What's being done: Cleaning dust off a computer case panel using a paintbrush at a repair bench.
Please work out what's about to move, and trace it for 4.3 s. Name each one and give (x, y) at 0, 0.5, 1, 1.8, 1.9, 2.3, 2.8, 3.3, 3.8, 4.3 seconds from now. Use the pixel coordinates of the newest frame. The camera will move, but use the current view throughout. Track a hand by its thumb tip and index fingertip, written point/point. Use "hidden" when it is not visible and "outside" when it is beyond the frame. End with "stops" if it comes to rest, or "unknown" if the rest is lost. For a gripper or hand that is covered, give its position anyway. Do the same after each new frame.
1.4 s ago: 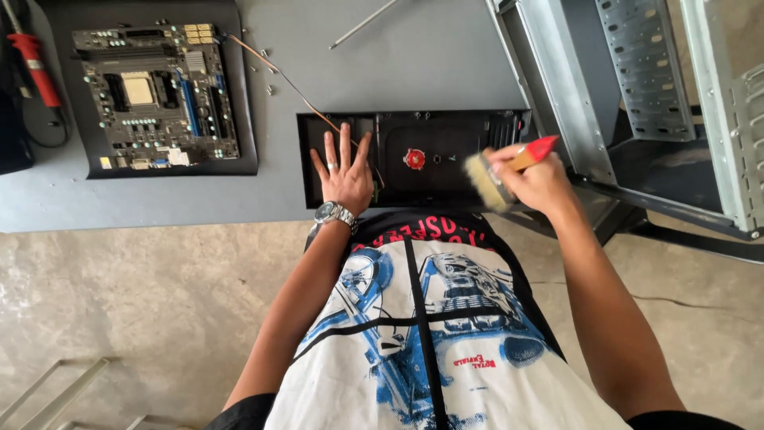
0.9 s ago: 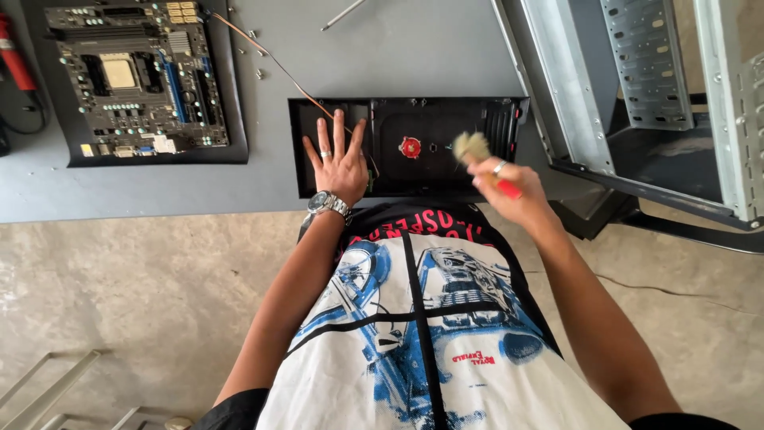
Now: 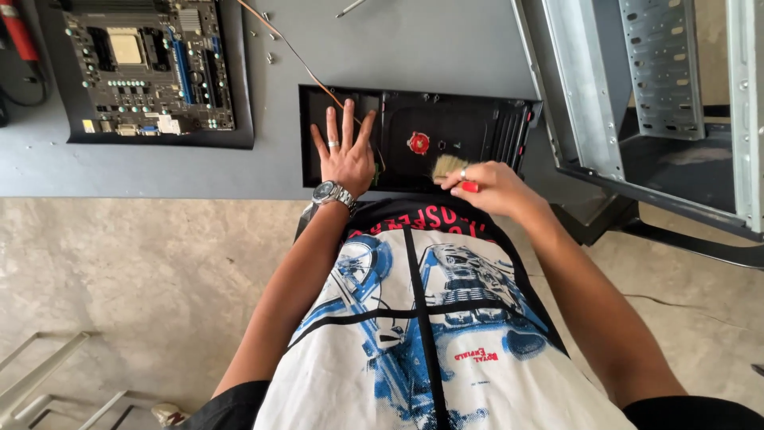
paintbrush with red-tipped wooden handle: (457, 176) (456, 139) (427, 139) (403, 153) (412, 123) (411, 139) (413, 123) (484, 169) (483, 170) (429, 138)
left hand: (364, 148)/(372, 110) (364, 146)/(372, 111) (364, 145)/(372, 109) (364, 143)/(371, 107) (363, 144)/(371, 107) (363, 142)/(371, 107) (365, 143)/(371, 107) (400, 109)/(393, 93) (383, 126)/(376, 126) (229, 238)/(211, 234)
right hand: (456, 185)/(446, 179) (448, 159)/(441, 156) (411, 154)/(405, 154) (405, 159)/(396, 157) (408, 130)/(402, 129) (412, 151)/(405, 147) (398, 137)/(394, 136) (476, 176)/(470, 169) (473, 177)/(468, 170) (414, 146)/(400, 132)

